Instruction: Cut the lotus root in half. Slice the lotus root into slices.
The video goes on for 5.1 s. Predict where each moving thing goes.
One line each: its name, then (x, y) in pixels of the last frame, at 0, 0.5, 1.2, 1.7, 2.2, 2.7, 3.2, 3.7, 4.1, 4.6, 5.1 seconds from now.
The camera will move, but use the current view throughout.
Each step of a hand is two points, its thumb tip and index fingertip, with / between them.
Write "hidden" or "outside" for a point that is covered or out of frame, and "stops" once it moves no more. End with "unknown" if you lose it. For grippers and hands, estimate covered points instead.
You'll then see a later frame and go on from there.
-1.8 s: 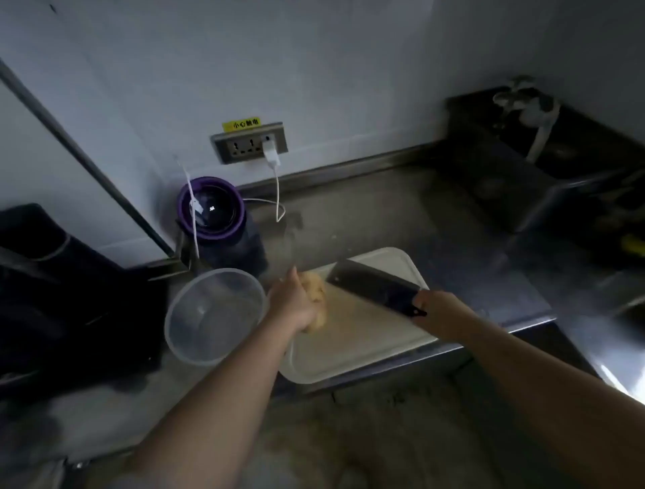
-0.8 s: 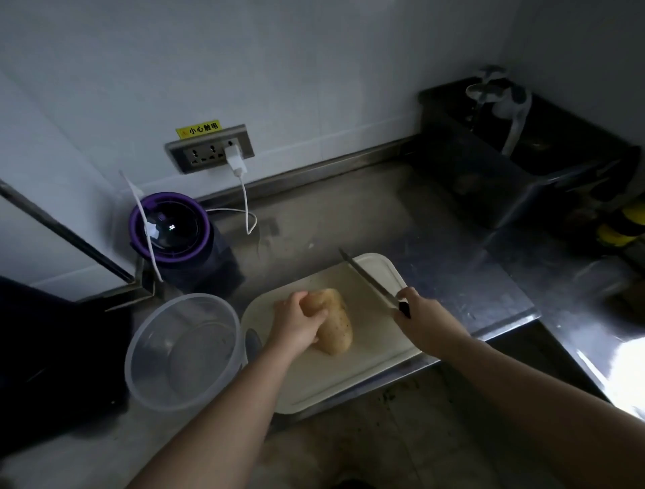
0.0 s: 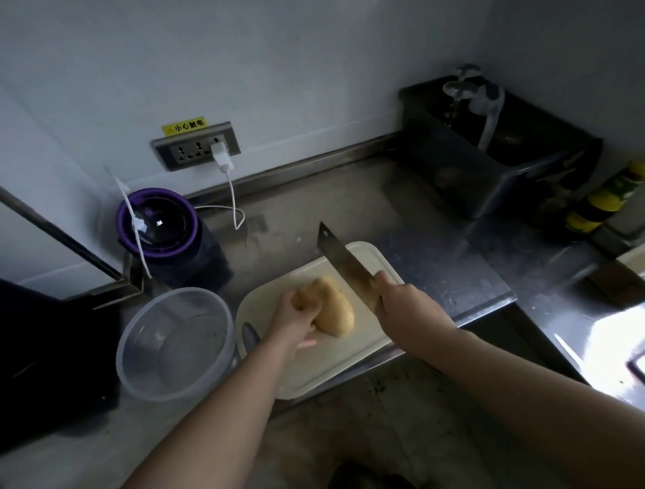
cleaver with black handle: (350, 266) (327, 287) (333, 294) (338, 307) (343, 317) (325, 298) (327, 308) (384, 259) (391, 277) (381, 283) (381, 279)
yellowish root vegetable: (330, 307) (328, 309) (328, 309) (328, 309) (328, 309) (325, 306) (335, 298) (344, 307) (350, 286) (346, 289) (346, 297)
yellowish root vegetable half: hidden hidden hidden hidden hidden hidden (290, 304) (273, 296) (273, 296) (252, 306) (262, 313)
left hand: (320, 301)/(302, 289) (274, 257)/(265, 246) (352, 240)/(355, 233) (353, 252)/(356, 246) (360, 263)/(363, 255) (334, 332)/(298, 284) (318, 324)/(261, 280) (359, 295)/(330, 252) (344, 298)/(347, 268) (313, 309)/(311, 273) (350, 292)/(342, 275)
right hand: (382, 298)/(372, 277) (355, 321)/(346, 288) (356, 321)/(345, 292) (353, 328)/(345, 300) (358, 341)/(348, 311) (342, 340)/(339, 313) (353, 343)/(344, 318) (398, 289)/(398, 278) (411, 305)/(408, 295) (401, 315)/(397, 304) (398, 310)/(394, 303)

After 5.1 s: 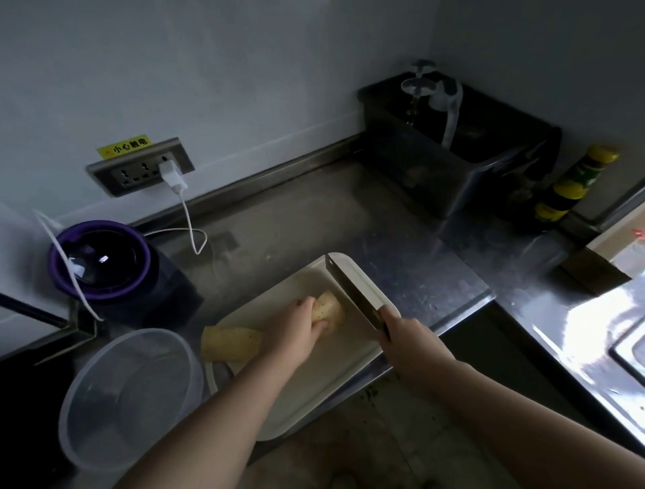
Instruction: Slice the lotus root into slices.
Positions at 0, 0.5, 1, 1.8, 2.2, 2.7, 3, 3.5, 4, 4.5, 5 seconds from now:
cleaver with black handle: (357, 293) (340, 299) (338, 302) (341, 307) (336, 291) (334, 300) (331, 301) (332, 288) (325, 299) (324, 298) (335, 310)
right hand: (378, 325)/(374, 318) (376, 335)/(362, 309) (370, 339)/(366, 316) (368, 351)/(361, 323) (375, 325)/(366, 312) (372, 342)/(360, 315) (361, 342)/(350, 316) (367, 323)/(357, 307) (364, 336)/(352, 309) (365, 339)/(351, 308) (361, 355)/(354, 324)

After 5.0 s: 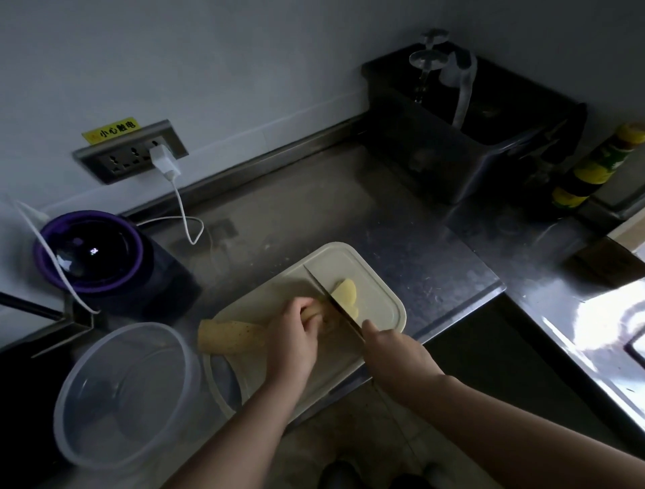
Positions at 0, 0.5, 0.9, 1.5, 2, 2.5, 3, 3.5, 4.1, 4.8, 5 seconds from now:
cleaver with black handle: (336, 303) (347, 268) (415, 236) (417, 237) (418, 233) (412, 239) (377, 270) (325, 292) (323, 295) (325, 289) (326, 282)
thin pale yellow slice: hidden hidden (390, 307) (397, 312) (349, 281) hidden hidden hidden hidden hidden hidden
left hand: (315, 310)/(310, 293) (325, 312)/(321, 289) (385, 300)/(396, 281) (389, 302)/(398, 282) (343, 278)/(344, 265) (344, 276)/(355, 288) (313, 282)/(308, 268) (320, 302)/(312, 303) (321, 305)/(312, 303) (315, 312)/(308, 299) (318, 306)/(308, 298)
right hand: (362, 350)/(355, 318) (376, 300)/(373, 298) (433, 274)/(439, 281) (432, 271)/(439, 281) (437, 267)/(436, 273) (432, 272)/(431, 276) (389, 291)/(387, 284) (366, 328)/(353, 303) (363, 329)/(355, 307) (362, 321)/(353, 307) (365, 315)/(356, 299)

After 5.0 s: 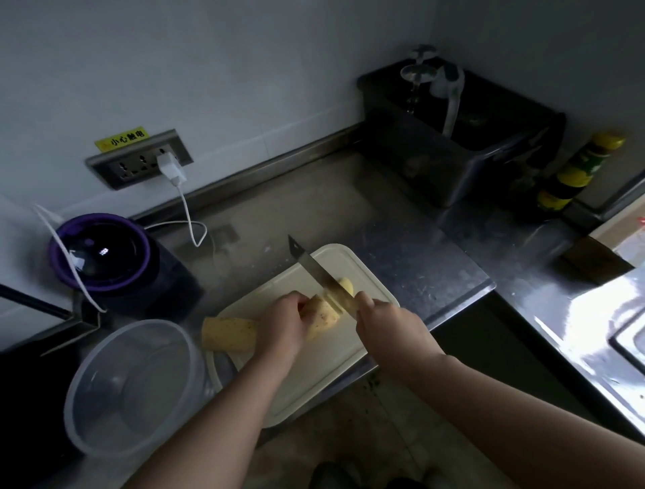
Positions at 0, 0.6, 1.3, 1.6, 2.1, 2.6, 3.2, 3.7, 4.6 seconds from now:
cleaver with black handle: (324, 279) (333, 303) (339, 271) (318, 292) (314, 292) (320, 295) (327, 299) (335, 310) (341, 286)
left hand: (317, 303)/(307, 296) (330, 268)/(325, 284) (293, 248)/(298, 232) (316, 303)/(307, 303) (316, 305)/(307, 301) (304, 306)/(302, 296) (311, 309)/(306, 298) (311, 272)/(323, 272) (284, 251)/(290, 234)
right hand: (362, 310)/(353, 296) (360, 324)/(350, 305) (372, 299)/(363, 290) (359, 324)/(347, 302) (360, 336)/(346, 301) (355, 337)/(342, 302) (360, 338)/(348, 306) (363, 345)/(352, 316) (376, 318)/(365, 298)

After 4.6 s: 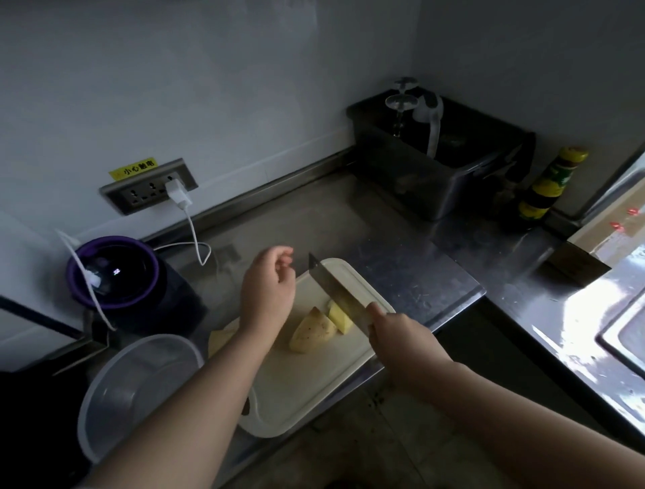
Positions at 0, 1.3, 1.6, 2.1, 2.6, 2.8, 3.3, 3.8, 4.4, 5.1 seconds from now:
cleaver with black handle: (340, 295) (320, 313) (327, 314) (330, 299) (318, 315) (315, 314) (319, 319) stops
left hand: (285, 264)/(290, 248) (306, 320)/(303, 308) (308, 321)/(305, 309) (312, 323)/(306, 311) (311, 323)/(303, 318) (310, 323)/(301, 319) (306, 323)/(302, 313) (306, 325)/(301, 315) (300, 330)/(297, 319) (299, 330)/(300, 318)
right hand: (373, 324)/(363, 306) (350, 355)/(341, 328) (360, 350)/(348, 322) (371, 338)/(357, 313) (360, 354)/(345, 320) (360, 356)/(345, 324) (348, 361)/(340, 329) (362, 350)/(348, 320) (358, 360)/(345, 327) (356, 356)/(343, 323)

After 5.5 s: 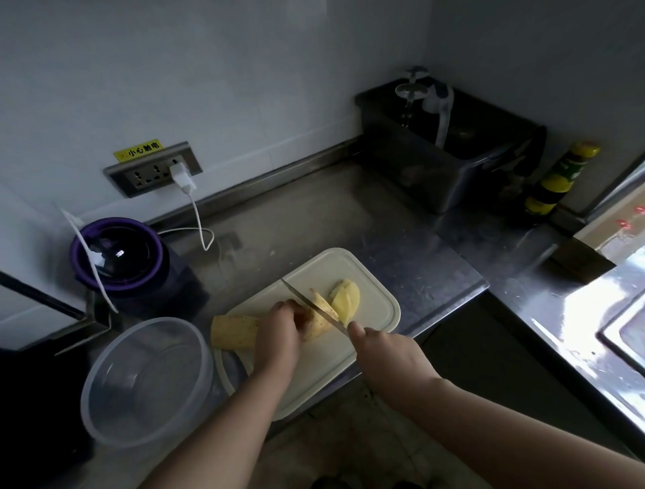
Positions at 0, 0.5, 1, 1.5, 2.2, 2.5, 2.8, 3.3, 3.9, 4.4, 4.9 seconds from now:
left hand: (304, 317)/(303, 307) (305, 315)/(301, 303) (303, 318)/(303, 309) (304, 320)/(300, 311) (303, 322)/(302, 311) (303, 324)/(302, 315) (295, 322)/(294, 309) (299, 325)/(299, 314) (304, 323)/(302, 318) (300, 323)/(296, 312) (301, 326)/(298, 321)
right hand: (360, 348)/(346, 314) (354, 352)/(346, 324) (355, 345)/(342, 312) (353, 350)/(340, 317) (355, 337)/(343, 313) (354, 345)/(340, 312) (348, 351)/(335, 320) (350, 343)/(339, 314) (347, 348)/(335, 316) (348, 358)/(340, 330) (347, 355)/(335, 323)

